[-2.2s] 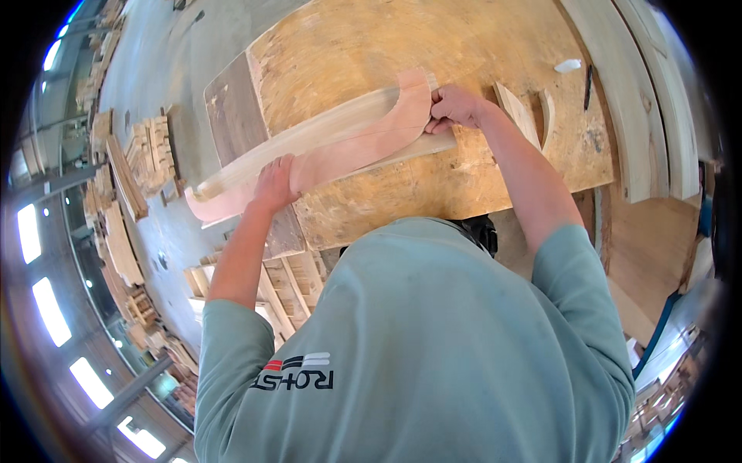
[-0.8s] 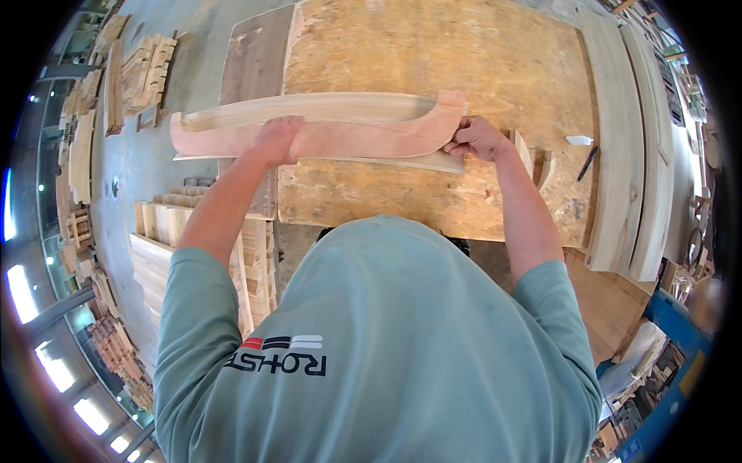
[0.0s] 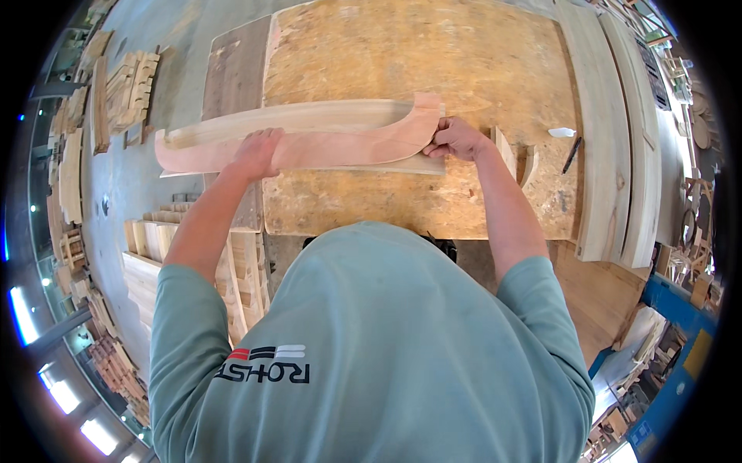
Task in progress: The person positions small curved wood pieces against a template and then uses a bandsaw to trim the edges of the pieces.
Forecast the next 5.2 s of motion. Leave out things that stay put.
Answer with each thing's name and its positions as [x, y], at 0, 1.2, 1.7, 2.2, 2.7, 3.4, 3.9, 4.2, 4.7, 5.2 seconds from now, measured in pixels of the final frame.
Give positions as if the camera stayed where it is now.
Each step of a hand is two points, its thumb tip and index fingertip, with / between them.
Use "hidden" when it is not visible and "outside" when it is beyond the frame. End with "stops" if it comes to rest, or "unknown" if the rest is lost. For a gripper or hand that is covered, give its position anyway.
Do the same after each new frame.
tapered curved wood piece: [417, 154] [419, 154] [418, 154] [418, 154] [417, 152] [419, 148] [420, 153] [464, 190] [510, 259] [549, 379]
left hand: [275, 171]/[280, 132] [275, 171]/[280, 133] [274, 171]/[280, 133] [275, 172]/[280, 132] [274, 171]/[280, 133] [273, 172]/[279, 132] [273, 169]/[280, 130] [281, 169]/[286, 128] [499, 285]/[505, 274] [536, 389]/[536, 380]
right hand: [433, 140]/[423, 134] [433, 141]/[420, 134] [432, 139]/[422, 134] [433, 140]/[422, 134] [431, 139]/[422, 134] [429, 139]/[423, 134] [450, 145]/[441, 140] [503, 198]/[496, 189] [503, 297]/[507, 285] [521, 386]/[520, 382]

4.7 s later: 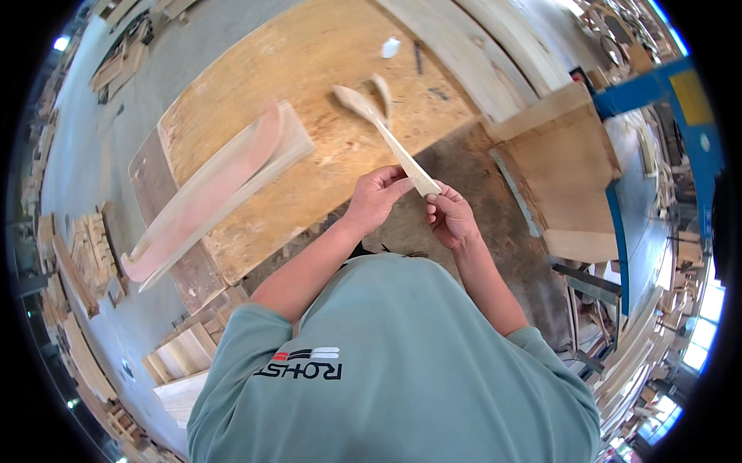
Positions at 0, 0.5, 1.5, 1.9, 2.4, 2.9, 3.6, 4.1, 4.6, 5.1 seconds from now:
tapered curved wood piece: [405, 159] [568, 243] [632, 256] [633, 240] [632, 235] stops
left hand: [410, 183]/[413, 174] [562, 261]/[557, 254] [629, 264]/[626, 262] [632, 247]/[628, 246] [630, 240]/[627, 241] [630, 237]/[627, 235] [632, 235]/[628, 230] [630, 234]/[626, 232] stops
right hand: [431, 195]/[426, 183] [547, 272]/[543, 269] [628, 269]/[626, 266] [633, 250]/[629, 248] [631, 244]/[628, 243] stops

